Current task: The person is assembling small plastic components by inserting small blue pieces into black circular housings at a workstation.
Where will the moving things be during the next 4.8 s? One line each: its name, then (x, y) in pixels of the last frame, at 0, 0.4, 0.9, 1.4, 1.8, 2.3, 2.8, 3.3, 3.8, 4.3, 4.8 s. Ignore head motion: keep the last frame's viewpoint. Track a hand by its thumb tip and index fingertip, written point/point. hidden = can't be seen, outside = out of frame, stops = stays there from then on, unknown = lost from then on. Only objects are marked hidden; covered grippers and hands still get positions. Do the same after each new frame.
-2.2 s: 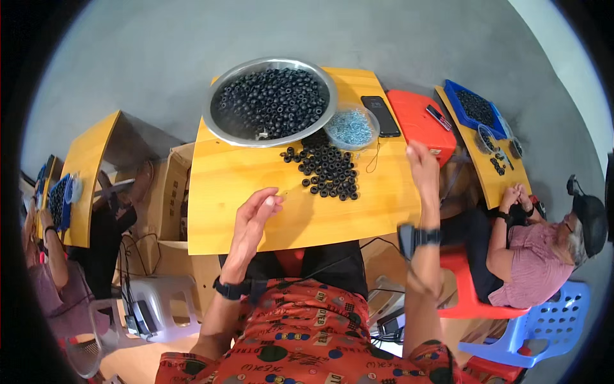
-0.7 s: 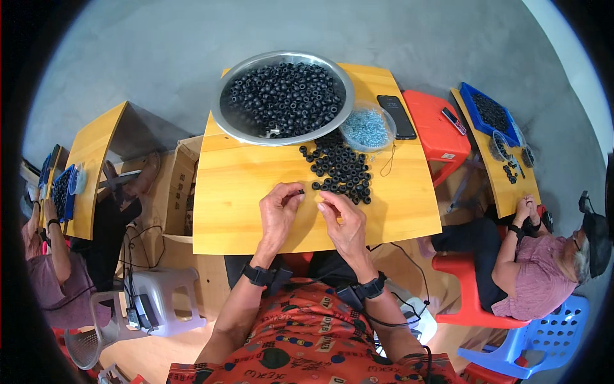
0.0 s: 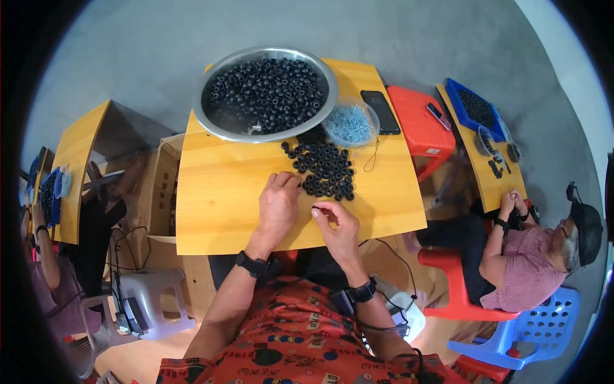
black round plastic housing: hidden (278, 186) (285, 191) (283, 194) (285, 186) (287, 190) (288, 190) (293, 195) (294, 206) (286, 203) (279, 199)
tiny light blue piece: hidden hidden hidden hidden hidden (302, 194) (304, 198) (303, 199) (295, 199) (287, 199) (279, 199)
left hand: (294, 192)/(298, 181) (278, 195)/(279, 186) (283, 198)/(284, 190) (282, 200)/(283, 192) (284, 194)/(284, 181) (286, 201)/(283, 185) (288, 200)/(286, 186) (293, 204)/(292, 192) (291, 211)/(296, 202) (300, 227)/(308, 218) (279, 207)/(278, 198)
right hand: (316, 213)/(316, 207) (306, 207)/(309, 198) (372, 155)/(371, 148) (367, 158)/(368, 157) (365, 178)/(367, 170) (304, 202)/(304, 192) (305, 205)/(304, 197) (308, 204)/(307, 198) (300, 206)/(302, 203) (308, 225)/(316, 220) (312, 209)/(310, 199)

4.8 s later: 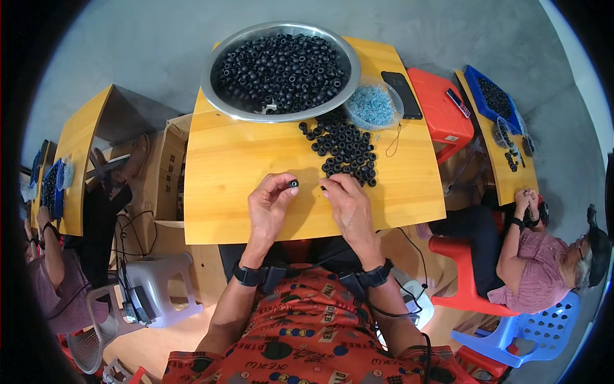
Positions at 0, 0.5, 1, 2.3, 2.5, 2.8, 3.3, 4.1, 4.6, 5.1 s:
black round plastic housing: (293, 183) (303, 190) (321, 201) (321, 201) (319, 198) (317, 201) (317, 202) (317, 216) (321, 211) hidden
small black plastic plug: (322, 188) (327, 191) (331, 203) hidden hidden hidden hidden hidden hidden hidden
left hand: (293, 192)/(292, 183) (302, 199)/(303, 187) (319, 209)/(321, 195) (318, 205)/(322, 194) (317, 207)/(318, 195) (315, 210)/(316, 196) (315, 210)/(317, 197) (316, 223)/(321, 208) (324, 221)/(325, 206) (149, 189)/(146, 185)
right hand: (329, 194)/(326, 184) (329, 198)/(327, 188) (335, 204)/(333, 200) (328, 198)/(327, 199) (327, 195)/(326, 197) (325, 199)/(324, 199) (325, 199)/(324, 201) (325, 211)/(317, 200) (333, 203)/(319, 197) (310, 217)/(303, 220)

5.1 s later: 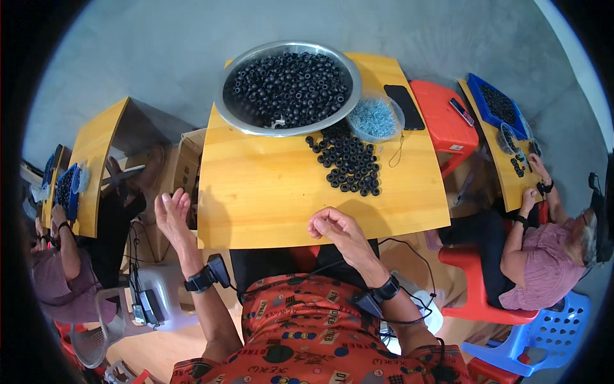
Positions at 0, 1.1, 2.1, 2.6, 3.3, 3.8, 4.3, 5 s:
left hand: (165, 196)/(161, 192) (298, 187)/(305, 177) (304, 197)/(304, 180) (301, 195)/(301, 180) (299, 193)/(301, 179) (300, 192)/(301, 179) (297, 195)/(296, 181) (332, 206)/(333, 194)
right hand: (315, 224)/(308, 227) (339, 215)/(339, 215) (393, 156)/(394, 153) (378, 157)/(380, 153) (377, 154)/(378, 146) (387, 154)/(389, 150) (362, 195)/(358, 190) (360, 201)/(358, 195)

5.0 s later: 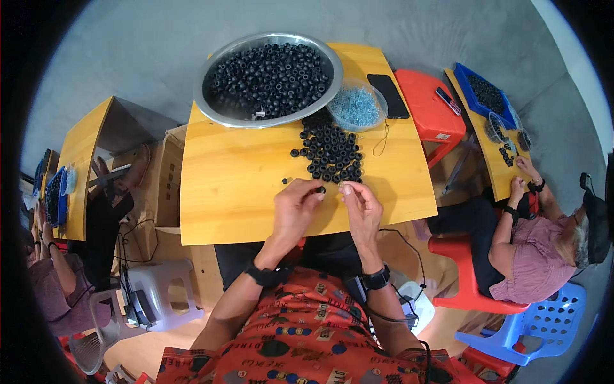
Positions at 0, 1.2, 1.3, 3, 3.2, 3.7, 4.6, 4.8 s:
black round plastic housing: (320, 190) (305, 201) (305, 200) (304, 192) (317, 199) (318, 202) (316, 206) (312, 205)
small black plastic plug: (285, 180) (285, 180) (285, 180) (330, 192) (332, 197) (325, 199) hidden hidden
tiny light blue piece: (342, 188) (307, 201) (307, 201) (305, 191) (318, 199) hidden hidden hidden
left hand: (316, 198)/(317, 185) (302, 209)/(304, 197) (302, 209)/(304, 196) (302, 199)/(302, 188) (315, 207)/(316, 197) (317, 210)/(320, 200) (314, 216)/(315, 201) (311, 215)/(312, 202)
right hand: (345, 191)/(343, 186) (313, 208)/(314, 200) (313, 209)/(314, 200) (332, 195)/(329, 186) (335, 197)/(332, 194) (330, 199)/(326, 195) (322, 203)/(323, 201) (320, 204)/(321, 202)

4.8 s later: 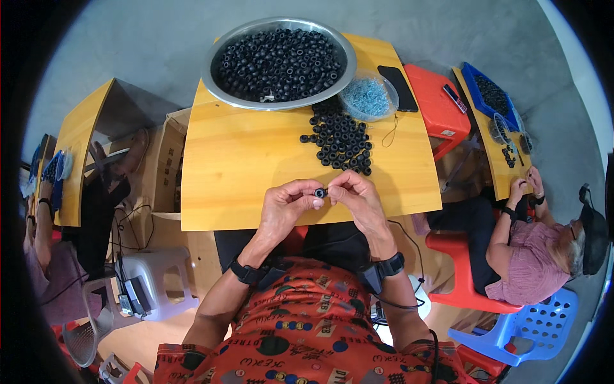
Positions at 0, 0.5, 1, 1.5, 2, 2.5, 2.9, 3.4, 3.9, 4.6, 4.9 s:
black round plastic housing: (319, 192) (316, 196) (320, 207) (316, 218) (313, 217) (311, 206) (306, 221) (306, 224) (310, 204) (298, 196) (296, 198)
left hand: (317, 203)/(319, 189) (314, 205)/(318, 193) (316, 212)/(323, 201) (311, 222)/(319, 211) (306, 221)/(317, 211) (307, 214)/(314, 198) (299, 223)/(312, 209) (300, 229)/(310, 214) (308, 209)/(312, 196) (294, 202)/(294, 188) (292, 205)/(293, 191)
right hand: (328, 191)/(328, 190) (325, 195)/(324, 193) (330, 203)/(323, 199) (327, 215)/(314, 206) (321, 215)/(308, 205) (320, 205)/(300, 202) (308, 222)/(298, 222) (314, 222)/(298, 223) (315, 202)/(308, 198) (307, 204)/(305, 194) (305, 203)/(303, 193)

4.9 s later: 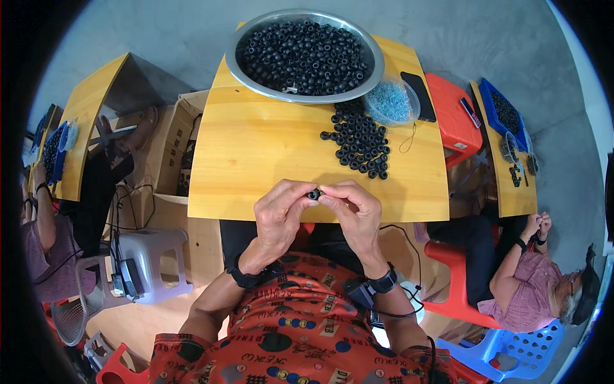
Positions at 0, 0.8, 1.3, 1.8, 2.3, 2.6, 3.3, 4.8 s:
black round plastic housing: (314, 194) (306, 194) (314, 211) (319, 227) (325, 225) (334, 213) (329, 216) (317, 196)
left hand: (308, 200)/(312, 187) (294, 198)/(304, 189) (305, 215)/(318, 203) (316, 232)/(326, 219) (319, 228)/(328, 218) (330, 219)/(338, 203) (323, 221)/(338, 205) (315, 207)/(319, 192)
right hand: (323, 200)/(322, 190) (315, 203)/(315, 194) (320, 214)/(314, 195) (326, 231)/(317, 201) (328, 224)/(322, 201) (342, 212)/(332, 184) (338, 217)/(333, 182) (325, 203)/(325, 197)

